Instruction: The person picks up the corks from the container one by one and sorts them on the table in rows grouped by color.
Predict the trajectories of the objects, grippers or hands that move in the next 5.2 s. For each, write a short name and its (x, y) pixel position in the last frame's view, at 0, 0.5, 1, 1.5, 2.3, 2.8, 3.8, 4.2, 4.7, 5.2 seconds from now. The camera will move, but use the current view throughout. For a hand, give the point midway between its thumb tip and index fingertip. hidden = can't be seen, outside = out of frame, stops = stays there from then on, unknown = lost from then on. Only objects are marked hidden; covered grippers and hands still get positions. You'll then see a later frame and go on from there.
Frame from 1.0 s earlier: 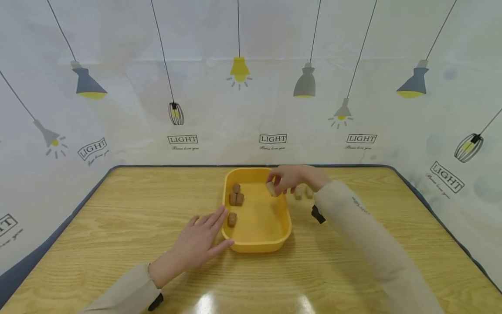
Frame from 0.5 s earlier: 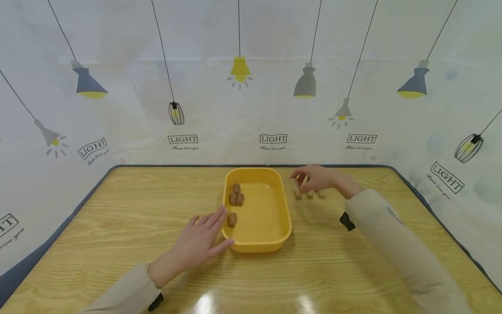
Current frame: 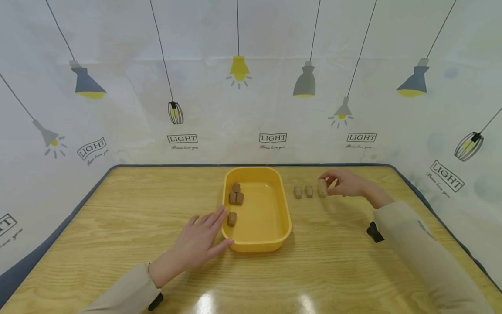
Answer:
light tan cork: (322, 186) (336, 191) stops
right hand: (320, 184) (332, 189) (333, 189) (333, 188) (333, 182) (315, 167) (255, 165) (244, 170) (241, 183) (242, 193)

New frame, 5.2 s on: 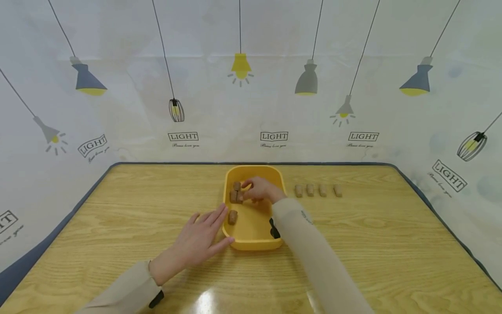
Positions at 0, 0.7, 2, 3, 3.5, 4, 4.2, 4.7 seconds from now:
dark brown cork: (240, 197) (241, 196) (261, 170) (293, 188) (297, 202) (301, 208) stops
right hand: (243, 192) (241, 195) (260, 172) (290, 189) (296, 201) (299, 206) stops

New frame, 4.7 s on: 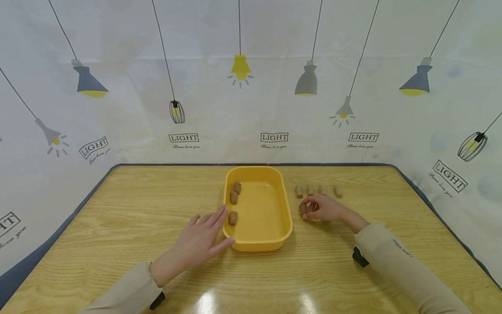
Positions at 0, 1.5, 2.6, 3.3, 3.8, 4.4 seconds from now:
right hand: (301, 208) (270, 173) (240, 177) (240, 186) (240, 187) (240, 190)

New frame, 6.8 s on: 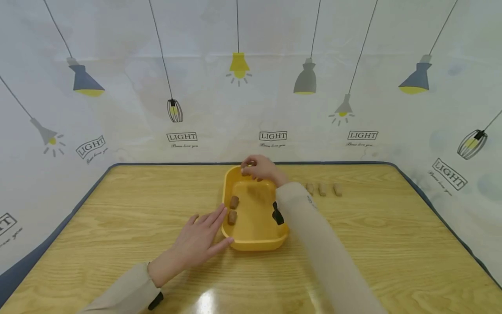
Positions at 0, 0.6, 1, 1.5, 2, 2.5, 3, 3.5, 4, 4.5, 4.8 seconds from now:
dark brown cork: (246, 166) (265, 164) (283, 170) (302, 184) (314, 193) (316, 202) (315, 207) stops
right hand: (243, 170) (263, 167) (280, 173) (298, 185) (310, 193) (311, 201) (310, 202) (311, 201) (316, 190) (317, 204) (315, 206)

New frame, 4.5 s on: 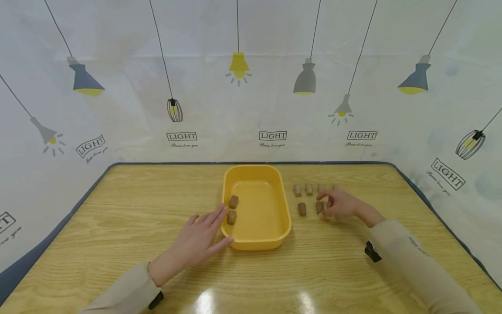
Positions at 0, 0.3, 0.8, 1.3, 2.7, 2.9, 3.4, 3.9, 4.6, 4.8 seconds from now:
dark brown cork: (234, 201) (234, 201) (234, 201) (234, 201) (234, 201) (234, 201) (235, 201) (238, 195) (246, 180) (251, 180)
right hand: (316, 204) (314, 205) (310, 206) (300, 183) (237, 191) (236, 196) (236, 201) (240, 196) (247, 181) (252, 182)

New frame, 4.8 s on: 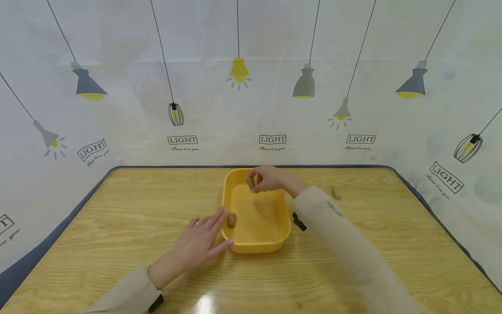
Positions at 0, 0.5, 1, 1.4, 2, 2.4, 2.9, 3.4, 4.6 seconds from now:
dark brown cork: (251, 183) (269, 186) (296, 191) (319, 201) (324, 210) (325, 210) (325, 211) (325, 211) hidden
right hand: (252, 185) (268, 187) (293, 192) (316, 199) (321, 208) (321, 209) (322, 206) (312, 190) (243, 193)

